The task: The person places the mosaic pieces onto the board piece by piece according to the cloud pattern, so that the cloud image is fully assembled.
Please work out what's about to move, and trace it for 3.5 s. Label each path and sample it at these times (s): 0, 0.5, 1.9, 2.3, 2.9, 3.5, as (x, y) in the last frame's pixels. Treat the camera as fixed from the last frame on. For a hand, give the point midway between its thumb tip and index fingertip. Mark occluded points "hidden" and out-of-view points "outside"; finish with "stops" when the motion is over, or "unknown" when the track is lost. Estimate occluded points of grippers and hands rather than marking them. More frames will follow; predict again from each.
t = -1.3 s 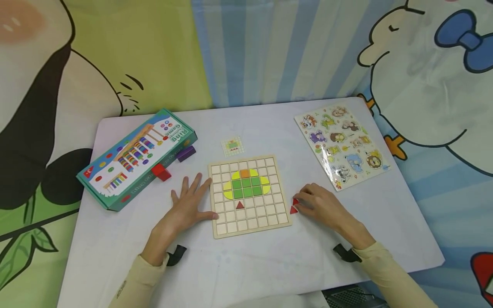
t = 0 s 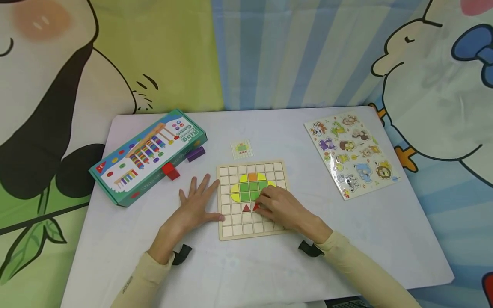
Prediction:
red triangle mosaic piece: hidden hidden (300, 207) (272, 202) (266, 205) (266, 206)
right hand: (254, 210) (261, 205) (298, 209) (272, 204) (264, 208) (263, 208)

